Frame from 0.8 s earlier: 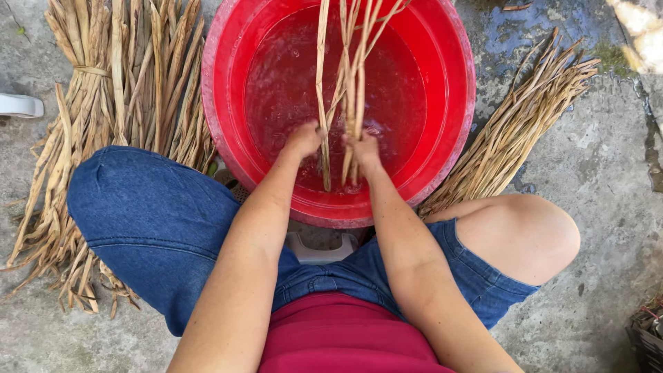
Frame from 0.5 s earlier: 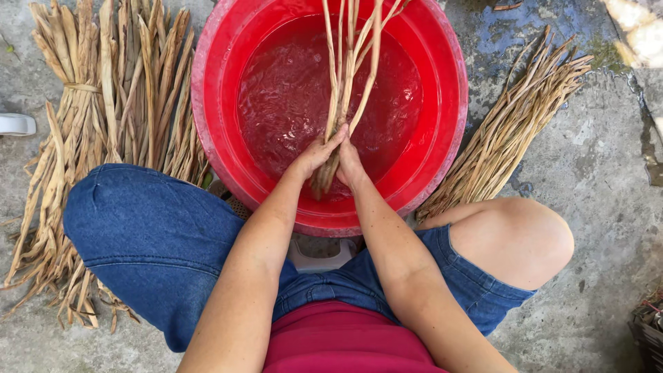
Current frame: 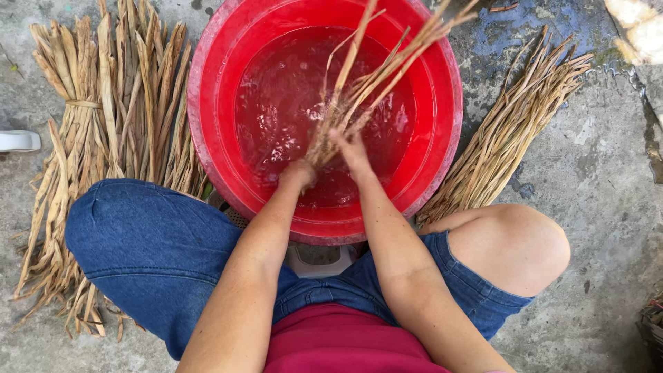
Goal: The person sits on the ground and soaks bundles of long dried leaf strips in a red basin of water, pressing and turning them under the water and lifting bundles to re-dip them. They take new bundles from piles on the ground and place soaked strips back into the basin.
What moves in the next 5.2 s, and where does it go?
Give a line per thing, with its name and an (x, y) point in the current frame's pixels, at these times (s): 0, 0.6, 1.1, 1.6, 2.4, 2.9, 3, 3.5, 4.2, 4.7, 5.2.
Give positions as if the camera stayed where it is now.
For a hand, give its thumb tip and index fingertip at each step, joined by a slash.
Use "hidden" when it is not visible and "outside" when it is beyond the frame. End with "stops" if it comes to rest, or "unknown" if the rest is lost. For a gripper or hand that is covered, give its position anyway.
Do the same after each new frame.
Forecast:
small bunch of dried leaf strips: (363, 88) (354, 92) (350, 89) (346, 90) (348, 90) (355, 136) (355, 136) (355, 136) (355, 136) (355, 136) (378, 122)
long wide pale leaf strip: hidden hidden hidden hidden (360, 64) (373, 95) (371, 81) (352, 102) (374, 74) (317, 25) (324, 36)
thin bent leaf strip: hidden hidden hidden (277, 53) (294, 75) stops
left hand: (324, 167)/(318, 173) (297, 149)/(286, 142) (298, 146)/(290, 125) (305, 139)/(297, 123) (317, 141)/(318, 148) (254, 173)/(265, 175) (253, 162)/(267, 154) (262, 169)/(270, 184) (273, 156)/(281, 169) (218, 126)/(235, 122) (256, 134)/(258, 126)
right hand: (331, 130)/(341, 129) (381, 49)/(372, 54) (316, 160)/(322, 146) (325, 119)/(325, 118) (332, 97)/(327, 110) (481, 9)/(464, 19) (479, 16)/(454, 26) (373, 64)/(364, 85) (341, 83)/(333, 99) (350, 77)/(340, 79) (323, 132)/(317, 132)

